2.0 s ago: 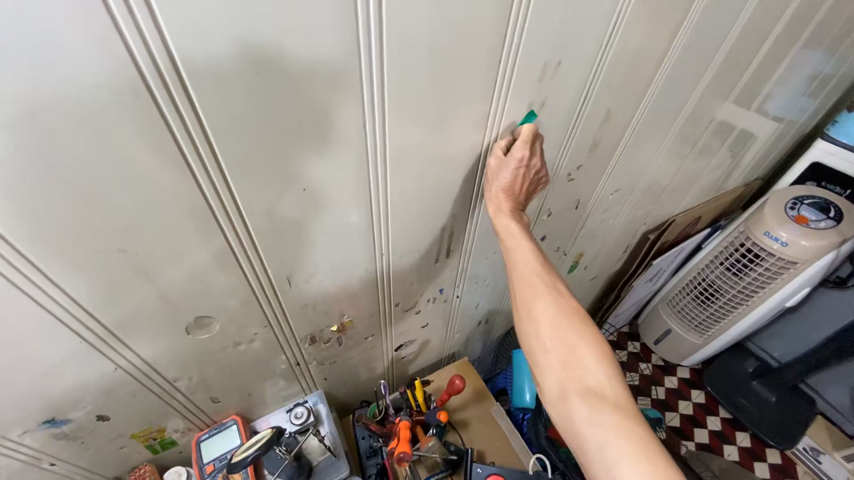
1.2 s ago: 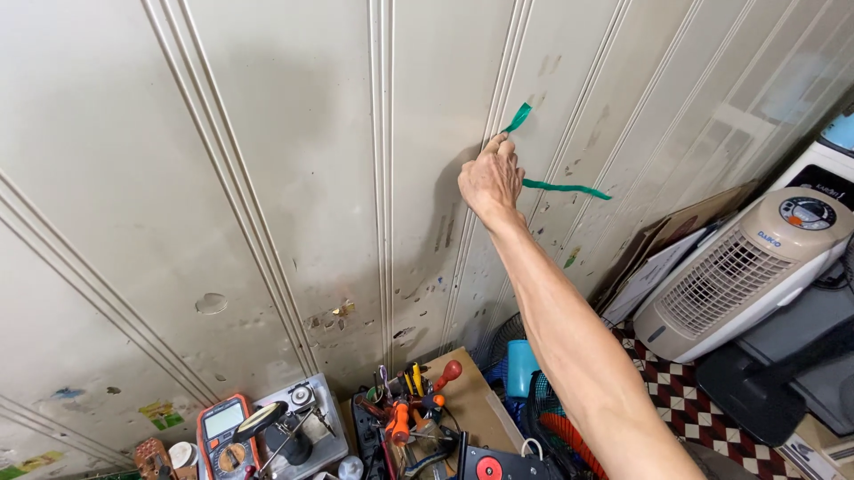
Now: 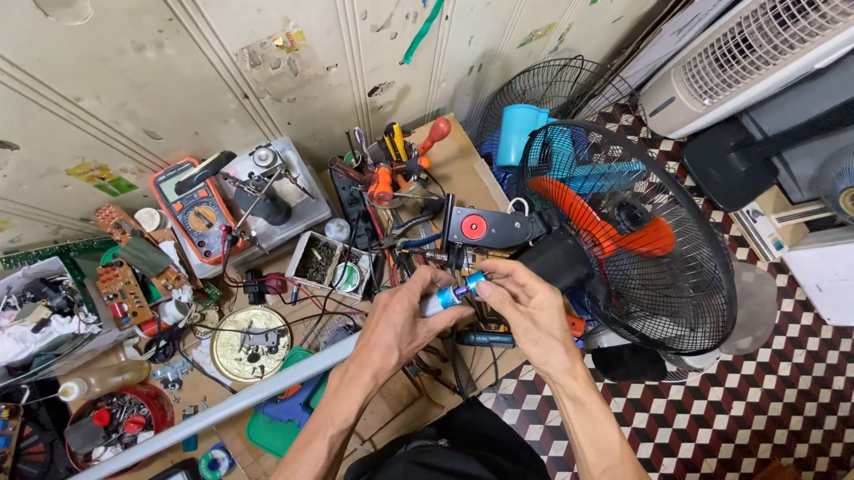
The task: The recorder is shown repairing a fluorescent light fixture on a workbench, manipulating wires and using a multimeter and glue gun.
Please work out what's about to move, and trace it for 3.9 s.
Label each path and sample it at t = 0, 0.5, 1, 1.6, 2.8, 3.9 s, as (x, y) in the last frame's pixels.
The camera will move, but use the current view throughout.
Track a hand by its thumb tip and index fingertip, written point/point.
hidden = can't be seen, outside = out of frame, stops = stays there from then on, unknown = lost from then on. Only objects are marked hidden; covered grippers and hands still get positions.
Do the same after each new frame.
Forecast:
long white light tube with blue end caps: (274, 385) (277, 382) (282, 381) (285, 384) (298, 378) (292, 380)
right hand: (482, 288)/(476, 266) (494, 284)/(488, 255) (506, 294)/(493, 261) (507, 288)/(491, 265) (507, 282)/(491, 269) (510, 279)/(498, 277)

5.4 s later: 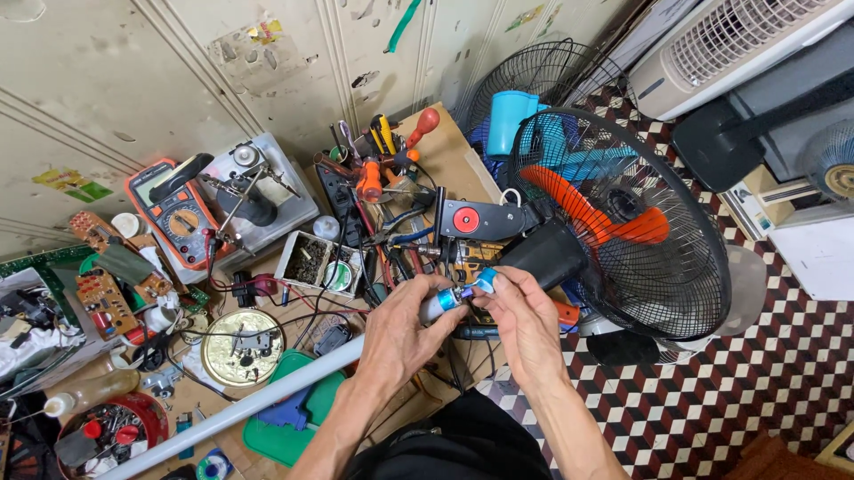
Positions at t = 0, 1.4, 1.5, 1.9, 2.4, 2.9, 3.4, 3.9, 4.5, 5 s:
right hand: (502, 280)/(492, 270) (495, 289)/(481, 276) (496, 287)/(482, 275) (499, 285)/(483, 273) (501, 285)/(484, 274) (499, 283)/(485, 273) (501, 284)/(484, 272) (502, 284)/(485, 274) (499, 288)/(483, 273) (479, 306)/(482, 270)

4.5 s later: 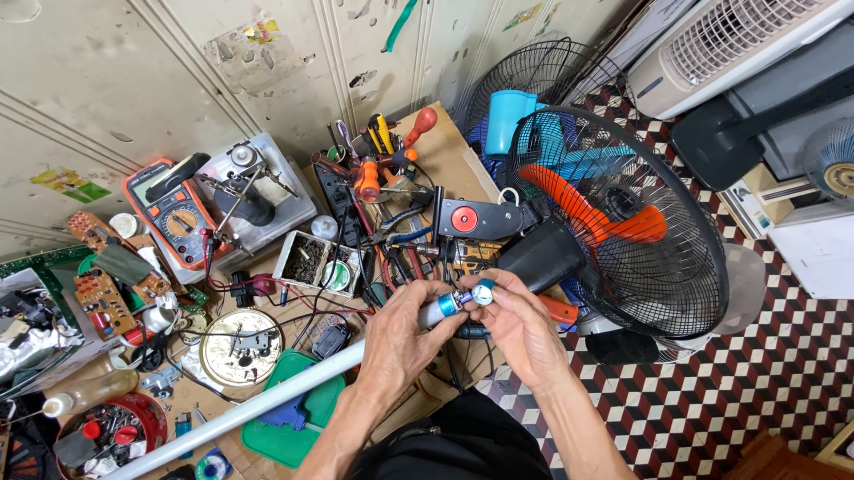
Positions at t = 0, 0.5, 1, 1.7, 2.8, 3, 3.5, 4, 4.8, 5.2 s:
right hand: (498, 288)/(482, 274) (478, 307)/(482, 270) (466, 313)/(474, 280) (474, 307)/(471, 287) (497, 287)/(487, 282) (495, 288)/(482, 280) (493, 290)/(478, 281) (493, 288)/(479, 279) (493, 286)/(485, 266) (481, 301)/(472, 291)

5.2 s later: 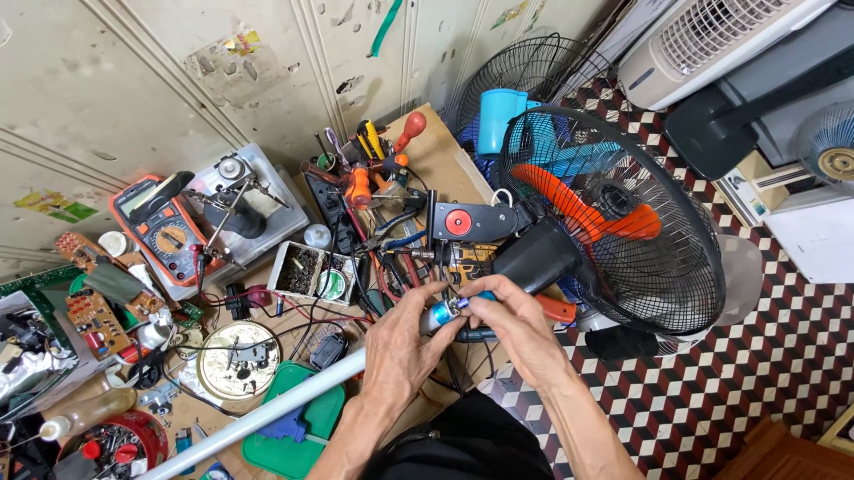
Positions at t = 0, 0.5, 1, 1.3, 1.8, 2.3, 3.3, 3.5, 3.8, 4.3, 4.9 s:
long white light tube with blue end caps: (299, 395) (301, 395) (300, 394) (300, 398) (301, 400) (301, 399) (305, 404) (305, 405) (307, 404) (313, 404) (320, 404)
left hand: (460, 322)/(440, 286) (457, 329)/(443, 290) (456, 326)/(441, 290) (458, 329)/(446, 303) (456, 331)/(446, 307) (457, 332)/(445, 307) (462, 336)/(447, 308) (460, 338)/(446, 305) stops
right hand: (476, 303)/(466, 293) (472, 306)/(471, 289) (484, 302)/(486, 284) (487, 302)/(475, 285) (472, 310)/(464, 298) (482, 306)/(476, 292) (479, 306)/(466, 299) (482, 313)/(463, 305) (480, 332)/(465, 311) (486, 318)/(473, 310) (473, 333)/(466, 318)

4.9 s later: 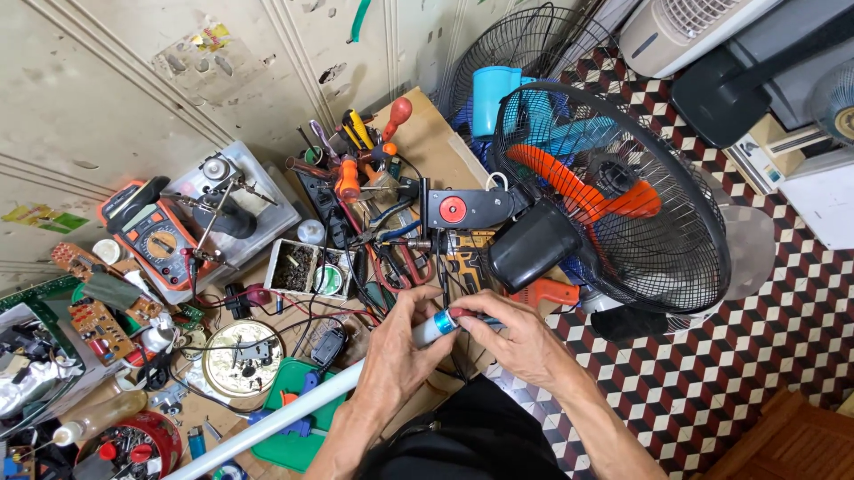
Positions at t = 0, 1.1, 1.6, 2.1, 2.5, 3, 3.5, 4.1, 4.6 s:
left hand: (451, 334)/(433, 291) (455, 337)/(447, 306) (460, 335)/(445, 292) (460, 332)/(454, 295) (464, 326)/(461, 310) (467, 324)/(461, 312) (469, 320)/(465, 305) stops
right hand: (462, 324)/(456, 308) (475, 291)/(463, 282) (477, 285)/(466, 281) (477, 285)/(467, 287) (488, 287)/(471, 290) (497, 309)/(487, 291) (496, 308)/(488, 291) (497, 303)/(487, 287) (497, 298)/(488, 292)

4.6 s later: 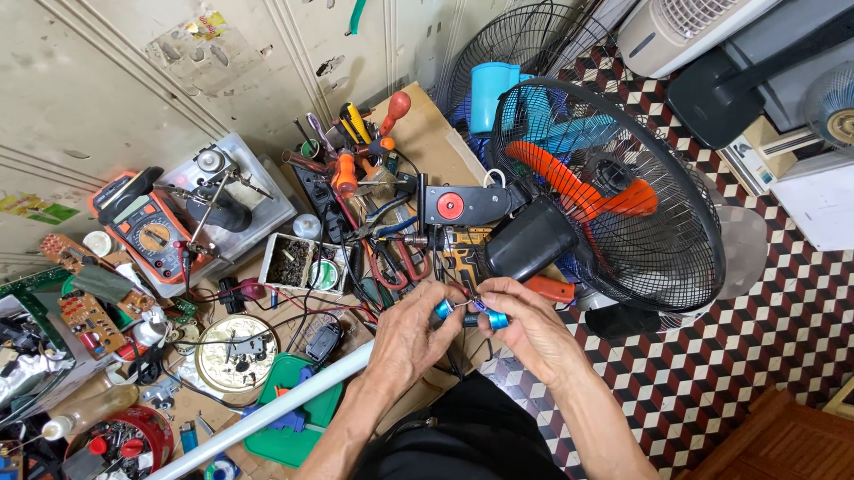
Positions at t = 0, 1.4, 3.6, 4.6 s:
long white light tube with blue end caps: (302, 393) (235, 442) (176, 337) (15, 374)
left hand: (459, 314)/(456, 299) (331, 383)/(318, 359) (118, 393)/(138, 375) outside
right hand: (489, 296)/(481, 289) (462, 266)/(450, 255) (480, 140)/(458, 124) (276, 130)/(261, 105)

